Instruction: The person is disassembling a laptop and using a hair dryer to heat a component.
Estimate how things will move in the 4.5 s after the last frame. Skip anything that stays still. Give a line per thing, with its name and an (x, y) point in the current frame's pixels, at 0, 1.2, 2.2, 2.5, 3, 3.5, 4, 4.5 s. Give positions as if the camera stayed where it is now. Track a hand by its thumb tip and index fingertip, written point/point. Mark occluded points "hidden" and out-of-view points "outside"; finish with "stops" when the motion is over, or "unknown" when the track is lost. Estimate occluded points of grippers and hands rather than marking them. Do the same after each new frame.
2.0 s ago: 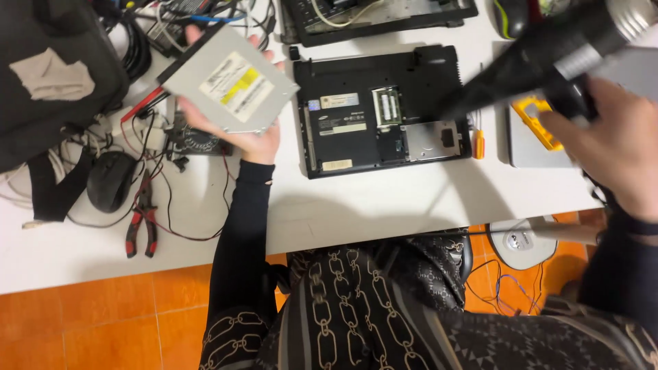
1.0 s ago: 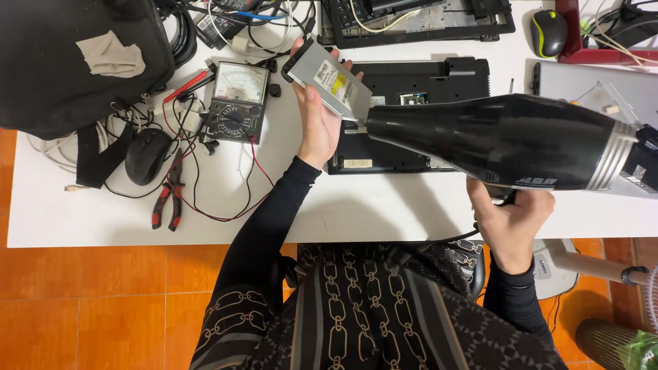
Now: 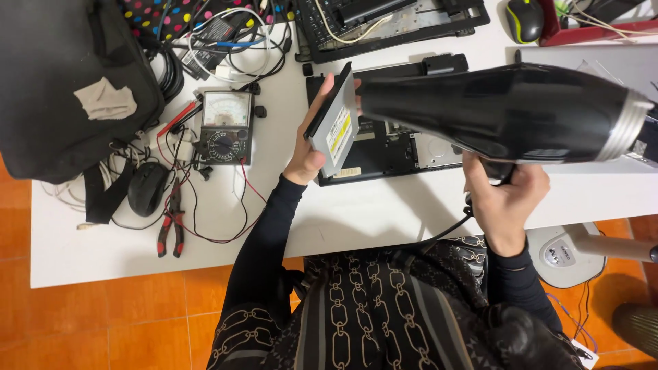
silver laptop optical drive: (335, 121) (286, 99) (292, 95) (286, 93) (312, 112) (327, 126) (315, 113) (284, 104)
black hair dryer: (514, 113) (455, 142) (454, 138) (476, 129) (490, 125) (492, 123) (478, 126) (440, 141)
left hand: (316, 158)/(330, 73) (231, 113)/(267, 75) (263, 107)/(284, 75) (229, 101)/(284, 61) (261, 93)/(322, 64) (282, 101)/(339, 76) (332, 123)/(279, 70) (270, 100)/(247, 90)
right hand: (470, 152)/(474, 153) (421, 178)/(428, 175) (422, 172)/(426, 167) (439, 165)/(449, 157) (450, 160)/(463, 153) (451, 157)/(464, 149) (439, 159)/(451, 153) (416, 173)/(425, 170)

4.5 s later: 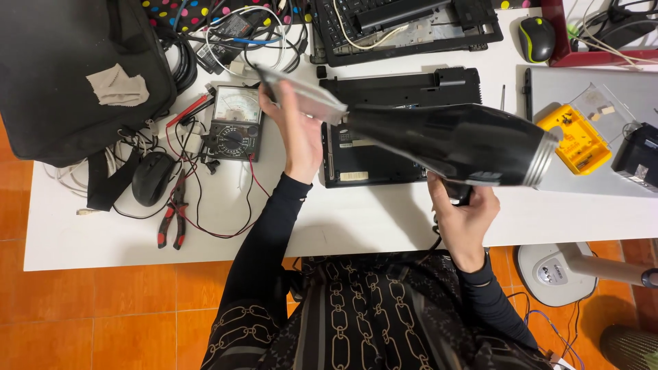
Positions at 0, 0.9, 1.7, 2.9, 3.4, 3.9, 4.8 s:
silver laptop optical drive: (303, 96) (213, 107) (209, 106) (235, 97) (375, 121) (393, 134) (409, 133)
black hair dryer: (463, 142) outside hidden hidden (283, 54) stops
left hand: (291, 89)/(267, 78) (161, 129)/(187, 69) (172, 123)/(199, 76) (189, 115)/(245, 77) (326, 94)/(397, 76) (356, 112)/(389, 95) (374, 124)/(374, 110)
right hand: (432, 174)/(442, 172) (307, 4)/(309, 6) unknown

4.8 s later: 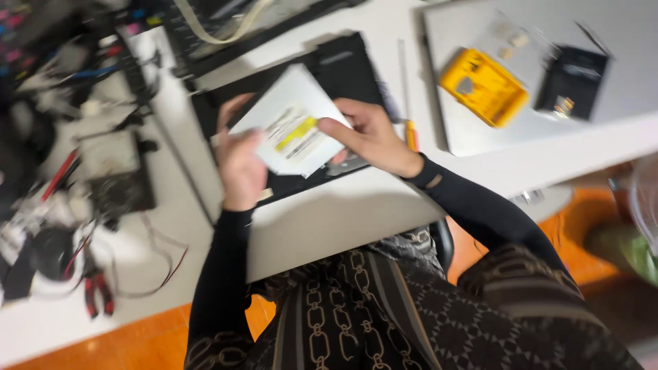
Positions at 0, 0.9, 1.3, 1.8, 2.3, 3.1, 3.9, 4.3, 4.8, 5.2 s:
silver laptop optical drive: (294, 123) (309, 141) (314, 139) (317, 148) (314, 151) (316, 139) (323, 147) (313, 152) (309, 151) (318, 153)
left hand: (249, 127)/(250, 105) (289, 123)/(291, 115) (295, 121)/(295, 113) (292, 130)/(296, 116) (288, 133)/(295, 120) (301, 120)/(306, 115) (298, 130)/(304, 117) (292, 141)/(296, 129) (287, 142)/(286, 131) (300, 148)/(298, 127)
right hand: (325, 123)/(316, 119) (551, 77)/(550, 69) (523, 81)/(523, 80) (511, 86)/(515, 86) (453, 67)/(459, 69) (520, 86)/(523, 85) (424, 53)/(427, 60) (366, 86)/(362, 90) (351, 102)/(346, 100) (355, 105)/(353, 103)

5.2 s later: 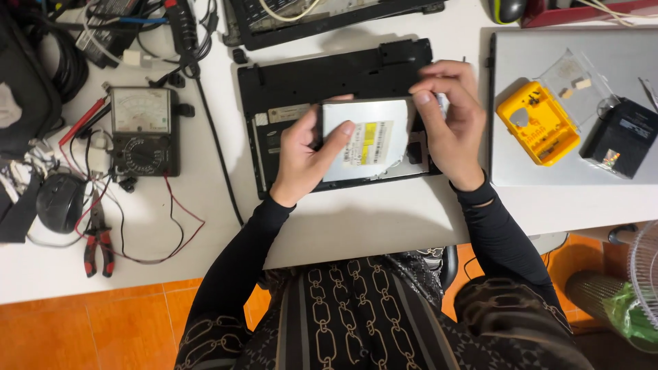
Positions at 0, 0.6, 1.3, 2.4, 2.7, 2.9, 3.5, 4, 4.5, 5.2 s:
silver laptop optical drive: (365, 139) (372, 159) (364, 178) (361, 173) (364, 170) (365, 176) (370, 186) (367, 183) (360, 151) (361, 159)
left hand: (349, 130)/(348, 107) (367, 160)/(369, 139) (367, 164)/(370, 119) (363, 168)/(366, 119) (365, 170)/(367, 123) (367, 174)/(369, 127) (365, 173)/(370, 130) (361, 169)/(368, 134) (336, 132)/(341, 98) (355, 135)/(363, 102)
right hand: (417, 95)/(414, 92) (369, 145)/(372, 135) (373, 139)/(376, 131) (372, 140)/(380, 135) (375, 141)/(380, 136) (376, 145)/(380, 129) (373, 146)/(370, 135) (369, 142)/(363, 135) (471, 123)/(474, 112) (370, 125)/(375, 112)

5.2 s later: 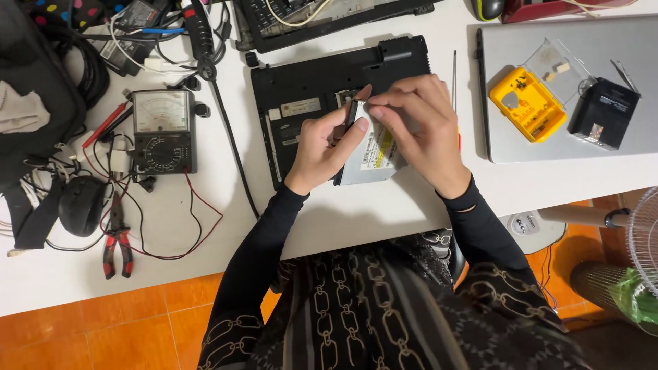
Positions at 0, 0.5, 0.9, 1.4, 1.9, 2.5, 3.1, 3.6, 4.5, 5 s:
silver laptop optical drive: (370, 146) (376, 125) (370, 122) (364, 123) (357, 125) (359, 125) (361, 127) (359, 129) stops
screwdriver with yellow and red handle: (455, 103) (455, 103) (467, 105) outside (407, 28) (429, 39) (395, 27) (380, 26) (419, 40) (379, 34)
left hand: (364, 123)/(369, 94) (350, 108)/(355, 80) (337, 98)/(349, 82) (331, 96)/(340, 94) (330, 105)/(333, 85) (333, 104)/(338, 79) (335, 107)/(339, 82) (334, 108)/(338, 83) stops
right hand: (378, 112)/(381, 100) (462, 139)/(476, 127) (476, 124)/(486, 119) outside outside (420, 112)/(436, 96) (437, 30)/outside (425, 29)/outside (418, 128)/(432, 111) (425, 38)/outside

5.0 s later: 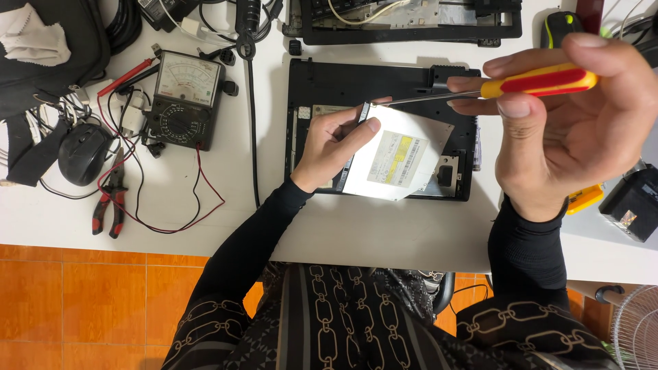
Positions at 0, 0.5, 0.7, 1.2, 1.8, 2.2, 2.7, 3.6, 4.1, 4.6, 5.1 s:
screwdriver with yellow and red handle: (488, 90) (485, 96) (485, 97) (485, 97) (473, 108) (463, 116) (453, 130) (429, 133) (433, 131) stops
left hand: (376, 127)/(386, 102) (376, 126)/(387, 104) (376, 126)/(386, 104) (377, 127)/(387, 105) (378, 129)/(388, 106) (378, 130)/(388, 109) (376, 128)/(389, 108) (371, 121)/(376, 122) (375, 121)/(378, 125) (376, 116)/(382, 115) (375, 117)/(378, 119)
right hand: (512, 92)/(565, 50) (519, 97)/(569, 53) (521, 97)/(574, 52) (518, 95)/(575, 49) (495, 120)/(543, 70) (459, 135)/(501, 104) (463, 139)/(485, 116) (436, 141)/(448, 114) (440, 149)/(457, 117) (444, 129)/(452, 109) (447, 132)/(451, 113)

